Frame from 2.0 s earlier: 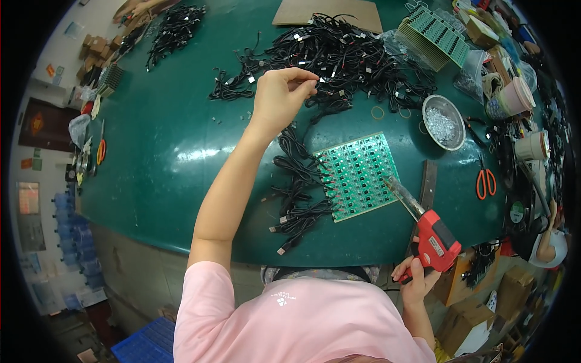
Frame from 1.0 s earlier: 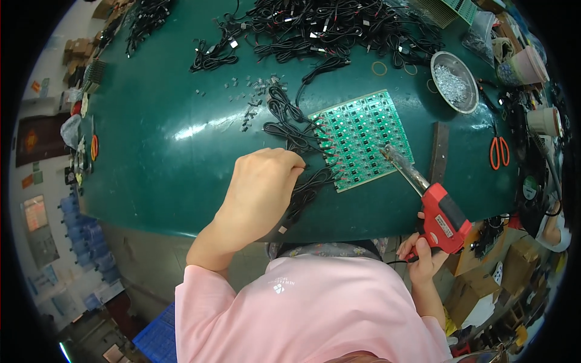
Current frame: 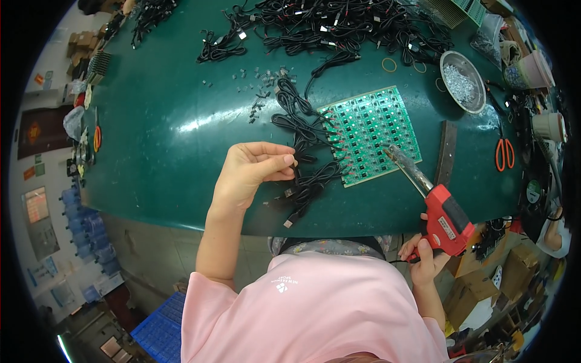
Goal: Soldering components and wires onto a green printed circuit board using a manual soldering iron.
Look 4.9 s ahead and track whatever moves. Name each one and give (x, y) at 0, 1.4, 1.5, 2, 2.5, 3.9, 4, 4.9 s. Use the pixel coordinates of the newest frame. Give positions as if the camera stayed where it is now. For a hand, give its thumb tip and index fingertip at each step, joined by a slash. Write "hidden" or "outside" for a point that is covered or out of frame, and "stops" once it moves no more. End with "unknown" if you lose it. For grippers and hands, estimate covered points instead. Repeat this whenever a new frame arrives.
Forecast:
red soldering gun: (445, 220) (442, 225) (441, 227) (431, 237) (429, 235) (432, 246) (429, 247) (425, 245)
coiled black USB cable: (292, 175) (286, 161) (287, 160) (291, 157) stops
left hand: (288, 155)/(290, 152) (259, 141)/(257, 138) (294, 157)/(296, 153) (349, 179)/(351, 173) (350, 178)/(351, 172) (340, 184)/(350, 178) (339, 185)/(350, 178) (340, 193)/(352, 179)
right hand: (424, 238)/(430, 212) (422, 244)/(429, 218) (421, 249)/(427, 223) (410, 260)/(413, 238) (408, 257)/(410, 238) (411, 265)/(414, 242) (407, 268)/(409, 247) (403, 265)/(408, 242)

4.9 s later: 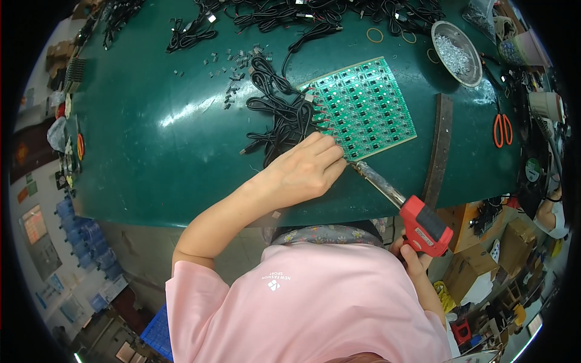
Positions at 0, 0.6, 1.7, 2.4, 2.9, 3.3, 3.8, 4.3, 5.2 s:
red soldering gun: (423, 226) (438, 221) (504, 146) (486, 139) (484, 153) (473, 165) (449, 172) (446, 180) (423, 121)
coiled black USB cable: (273, 140) (274, 138) (293, 124) hidden hidden hidden hidden hidden hidden
coiled black USB cable: (315, 33) (315, 33) (316, 30) (299, 121) (302, 133) (303, 134) (299, 139) (298, 144) (285, 106)
left hand: (329, 175)/(342, 160) (329, 174)/(341, 159) (292, 45)/(288, 39) (276, 129)/(283, 121) (314, 113)/(315, 106) (312, 104)/(313, 95) (315, 105)/(319, 99) (317, 104)/(320, 98) (332, 144)/(336, 137)
right hand: (401, 248)/(406, 223) (416, 243)/(414, 215) (493, 167)/(472, 142) (481, 163)/(452, 142) (475, 176)/(447, 156) (453, 190)/(445, 161) (421, 194)/(423, 179) (420, 201)/(429, 168) (368, 149)/(391, 119)

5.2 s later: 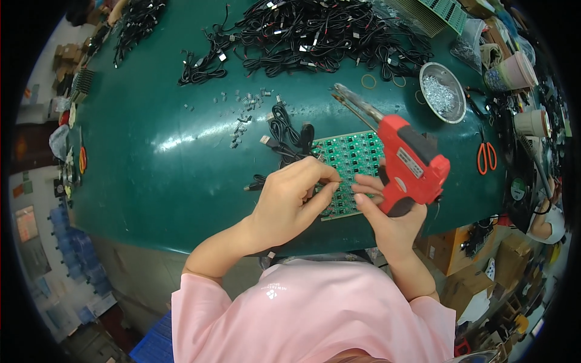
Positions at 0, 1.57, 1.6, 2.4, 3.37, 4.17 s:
red soldering gun: (409, 163) (426, 199) (425, 198) (415, 193) (417, 191) (420, 187)
coiled black USB cable: (290, 152) (275, 146) stops
left hand: (329, 186)/(333, 180) (335, 139)/(333, 135) stops
right hand: (360, 190)/(381, 162) (408, 222)/(407, 204) (407, 221)/(405, 204) (395, 216)/(398, 208) (398, 215)/(398, 207) (403, 211)/(398, 195)

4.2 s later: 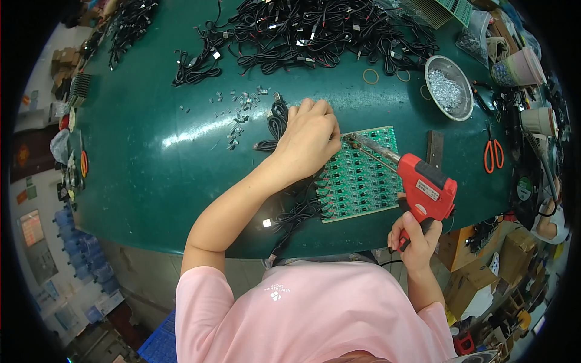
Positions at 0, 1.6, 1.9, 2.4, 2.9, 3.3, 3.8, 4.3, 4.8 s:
red soldering gun: (424, 187) (499, 146) (502, 177) (437, 203) (422, 197) (421, 197) (424, 198) (429, 200) (419, 207)
coiled black USB cable: (270, 146) (266, 146) (266, 148) (269, 145) (270, 146) (269, 146) (269, 146) (267, 144) (292, 180)
left hand: (332, 138)/(331, 135) (330, 139)/(330, 134) (331, 140)/(329, 135) (335, 138)/(332, 132) (334, 137)/(331, 132) (335, 136)/(330, 132) (334, 137)/(330, 132) (333, 140)/(337, 133) (324, 150)/(339, 139)
right hand: (407, 213)/(401, 195) (490, 156)/(478, 146) (482, 191)/(476, 173) (416, 225)/(418, 205) (403, 218)/(405, 203) (401, 218)/(404, 209) (402, 221)/(406, 210) (406, 221)/(410, 201) (397, 228)/(398, 214)

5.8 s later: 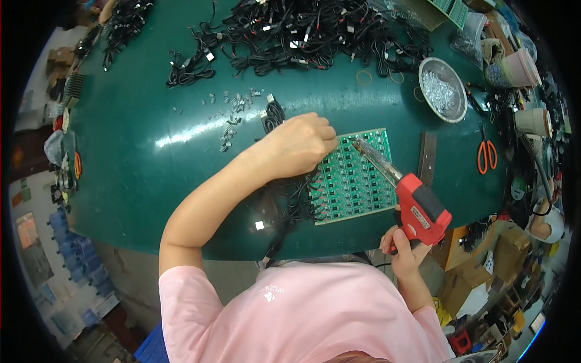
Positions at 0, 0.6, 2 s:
coiled black USB cable: (285, 183) (278, 146) hidden
coiled black USB cable: hidden (304, 55) (301, 197)
left hand: (318, 153)/(329, 143) (291, 48)/(296, 37) (320, 152)/(316, 150)

